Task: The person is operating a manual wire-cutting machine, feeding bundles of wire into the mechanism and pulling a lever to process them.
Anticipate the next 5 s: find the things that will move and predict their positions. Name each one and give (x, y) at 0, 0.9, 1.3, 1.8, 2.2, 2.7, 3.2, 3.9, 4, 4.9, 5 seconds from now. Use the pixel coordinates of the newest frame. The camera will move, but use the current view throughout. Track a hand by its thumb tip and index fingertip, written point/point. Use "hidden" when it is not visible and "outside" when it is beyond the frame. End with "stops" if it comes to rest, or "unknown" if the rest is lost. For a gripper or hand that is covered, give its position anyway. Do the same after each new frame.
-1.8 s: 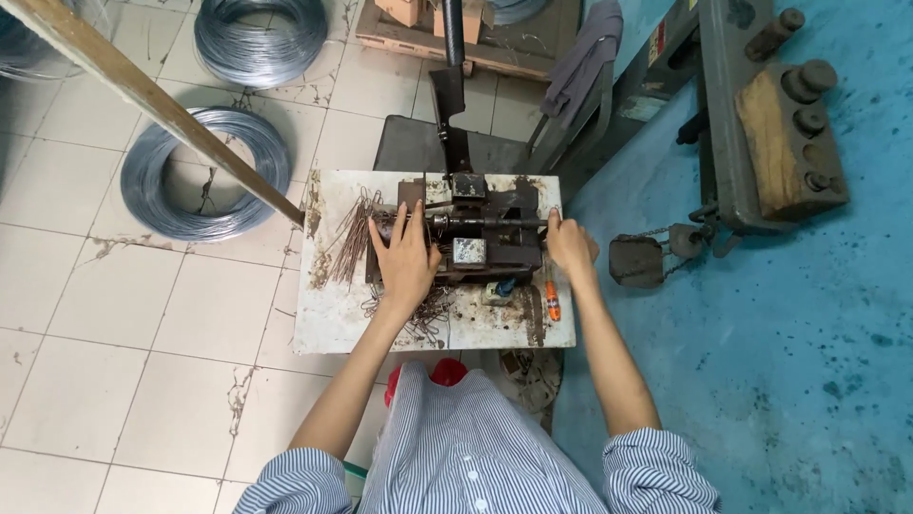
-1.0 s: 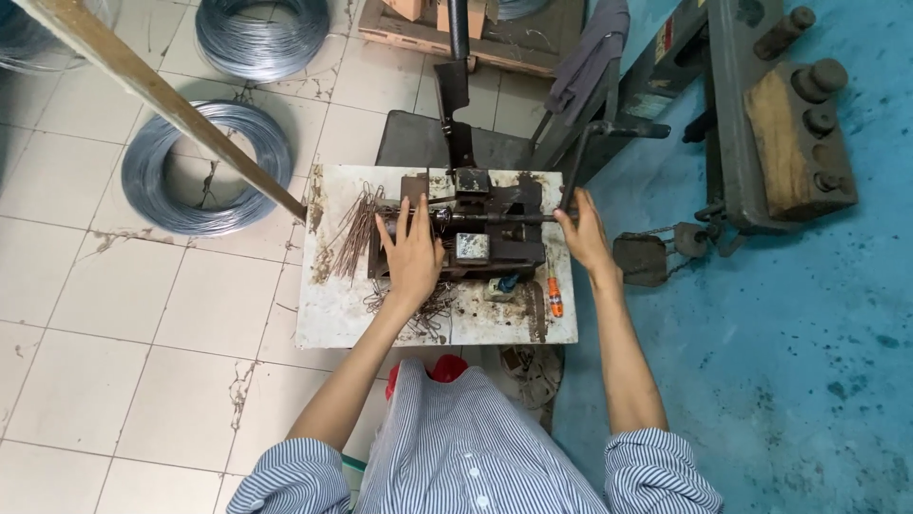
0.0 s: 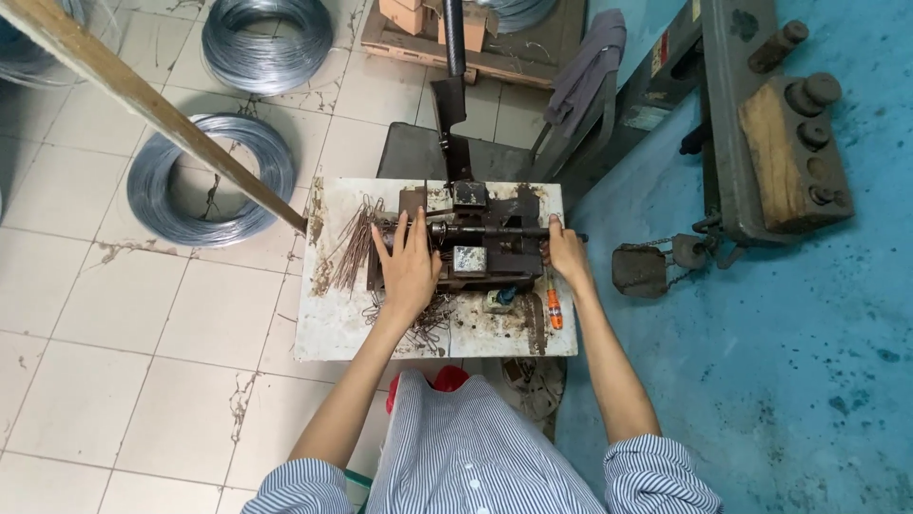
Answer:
black metal crank handle: (568, 237) (579, 255) (579, 255) (579, 255) (579, 255) (573, 250) (561, 257) (582, 293) (594, 271) (546, 205) (557, 239)
hinged lever with black grip: (452, 89) (456, 83) (484, 97) (477, 244) (477, 257) stops
left hand: (435, 250)/(423, 209) (485, 65)/(445, 15) (528, 84)/(512, 98) (525, 315)/(502, 315) (516, 339)/(505, 337) stops
right hand: (555, 215)/(544, 251) (541, 220)/(549, 211) (529, 220)/(543, 208) (528, 222)/(538, 213) (531, 222)/(541, 214) (572, 229)/(565, 224) (551, 277)/(556, 258) (612, 325)/(617, 302) (625, 290)/(634, 270) (558, 195)/(561, 186) (551, 222)/(555, 229)

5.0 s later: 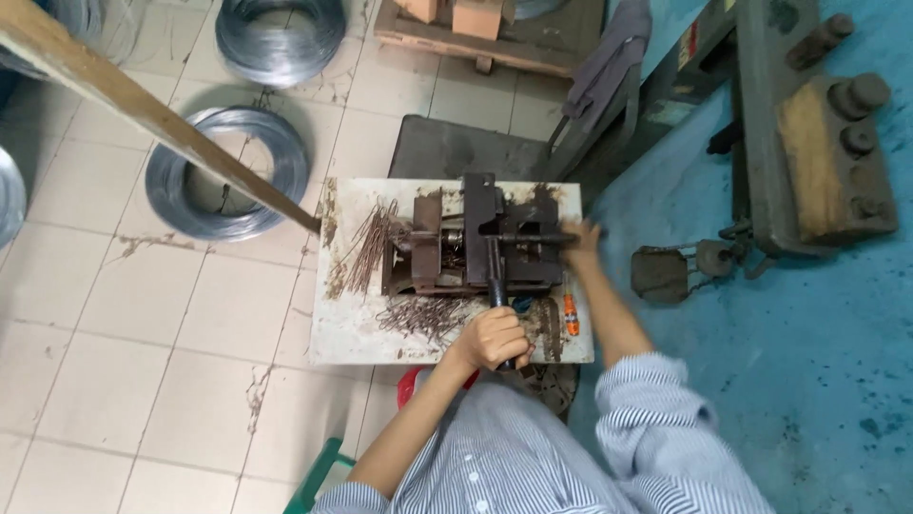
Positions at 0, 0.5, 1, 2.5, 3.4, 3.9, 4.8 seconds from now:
black metal crank handle: (573, 236) (576, 294) (619, 225) (579, 291) (612, 186) (572, 191) (592, 291)
left hand: (532, 350)/(519, 346) (533, 347)/(520, 340) (532, 345)/(521, 338) (539, 346)/(525, 341) (559, 354)/(579, 297) (557, 343)/(570, 289) (550, 338)/(555, 303)
right hand: (568, 218)/(572, 225) (584, 328)/(589, 316) (646, 203)/(652, 218) (583, 331)/(594, 325) (660, 131)/(664, 108) (584, 170)/(583, 141) (626, 328)/(617, 309)

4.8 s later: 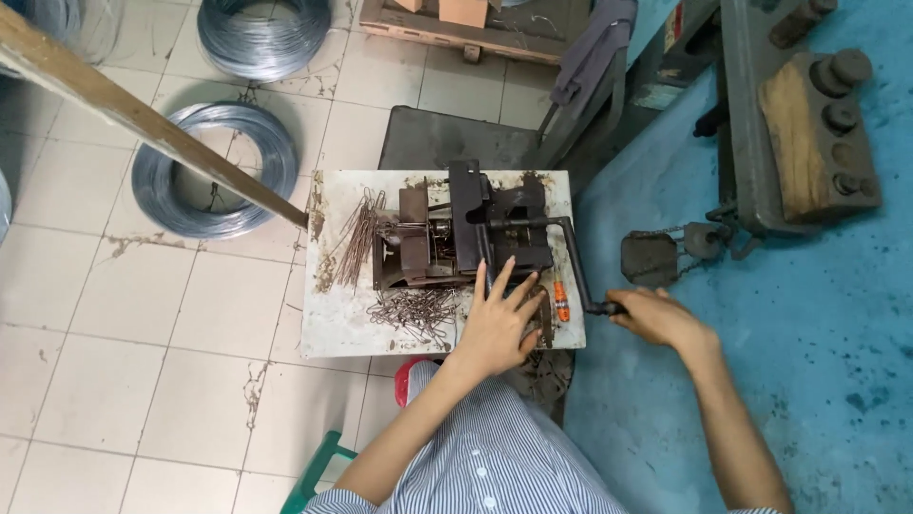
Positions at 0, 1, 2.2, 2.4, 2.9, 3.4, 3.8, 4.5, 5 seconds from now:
black metal crank handle: (581, 283) (562, 188) (604, 254) (604, 202) (564, 194) (566, 225) (561, 261) (609, 234) (578, 154)
left hand: (537, 331)/(543, 296) (528, 334)/(537, 332) (528, 332)/(533, 326) (526, 334)/(533, 329) (528, 332)/(539, 325) (534, 325)/(534, 315) (531, 324)/(533, 313) (525, 328)/(534, 327) (529, 335)/(537, 334)
right hand: (615, 319)/(606, 301) (569, 157)/(576, 132) (640, 272)/(625, 252) (653, 204)/(641, 190) (570, 167)/(573, 141) (572, 249)/(561, 229) (564, 292)/(563, 279) (648, 258)/(637, 242) (600, 135)/(611, 104)

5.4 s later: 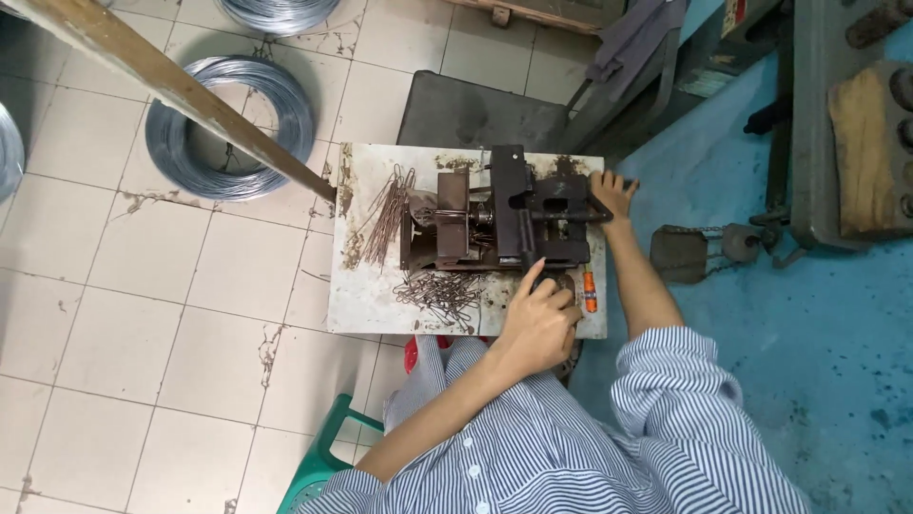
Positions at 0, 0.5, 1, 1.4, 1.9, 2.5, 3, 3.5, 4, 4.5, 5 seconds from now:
black metal crank handle: (601, 207) (593, 252) (631, 286) (663, 217) (600, 187) (605, 239) (640, 250) (640, 250) (640, 250) (629, 242) (625, 249)
hinged lever with black grip: (522, 226) (522, 229) (524, 227) (523, 229) (521, 227) (526, 228) (525, 237) (519, 84) (500, 58) stops
left hand: (571, 323)/(571, 318) (568, 321)/(570, 312) (567, 321)/(570, 311) (565, 320)/(572, 316) (564, 318)/(572, 312) (570, 299)/(580, 282) (471, 182)/(464, 156) stops
right hand: (593, 183)/(596, 178) (588, 282)/(591, 268) (644, 316)/(643, 296) (700, 225)/(699, 207) (603, 185)/(614, 150) (608, 252)/(616, 233) (520, 268)/(532, 264) (509, 88)/(521, 75) (533, 54)/(518, 55) (614, 193)/(594, 197) (629, 193)/(609, 200)

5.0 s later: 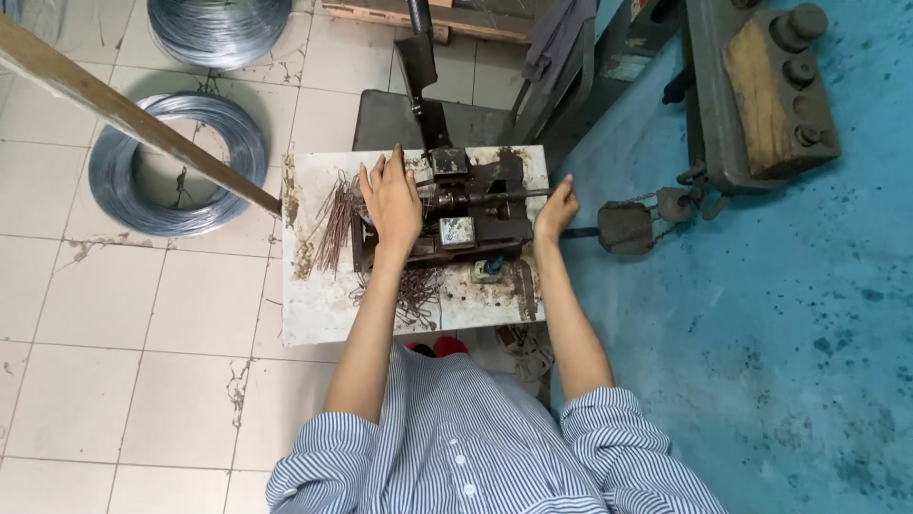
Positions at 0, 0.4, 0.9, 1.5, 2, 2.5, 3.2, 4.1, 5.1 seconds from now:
black metal crank handle: (569, 226) (562, 182) (546, 209) stops
thin bent wire piece: hidden hidden hidden hidden hidden hidden hidden (331, 225) (414, 200)
left hand: (410, 169)/(400, 146) (409, 167)/(401, 146) (396, 165)/(394, 150) (371, 177)/(385, 162) (373, 185)/(382, 165) (372, 183)/(381, 164) (312, 229)/(311, 216) (331, 228)/(327, 223) (394, 201)/(380, 181)
right hand: (571, 176)/(554, 187) (551, 176)/(556, 175) (420, 208)/(419, 194) (419, 205)/(422, 198) (421, 202)/(422, 188) (427, 198)/(427, 188) (407, 213)/(397, 206) (347, 282)/(336, 265) (445, 203)/(444, 203)

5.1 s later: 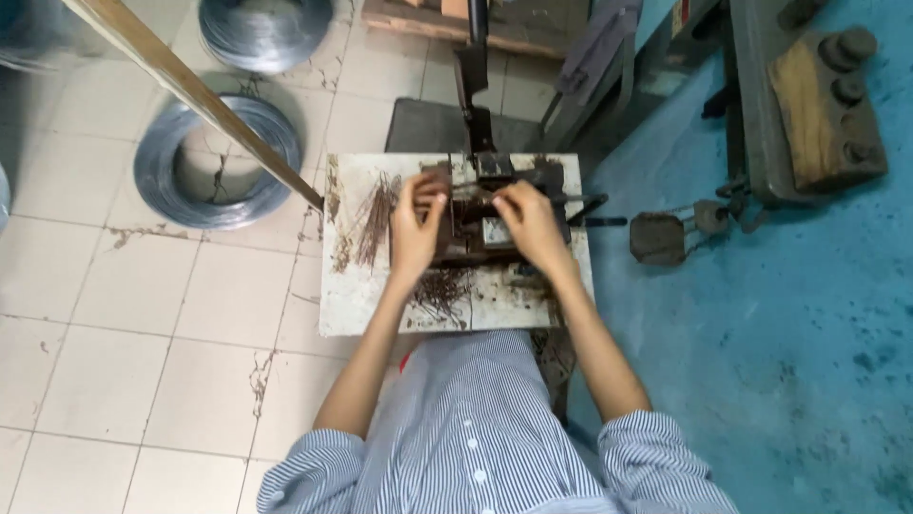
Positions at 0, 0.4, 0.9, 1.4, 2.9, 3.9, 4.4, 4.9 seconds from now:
left hand: (447, 196)/(435, 178) (439, 229)/(438, 197) (432, 232)/(444, 199) stops
right hand: (495, 202)/(493, 202) (504, 200)/(504, 198) (471, 206)/(472, 206) (487, 203)/(485, 198) (508, 211)/(503, 205) (511, 205)/(512, 204) (501, 204)/(500, 202) (509, 203)/(507, 201)

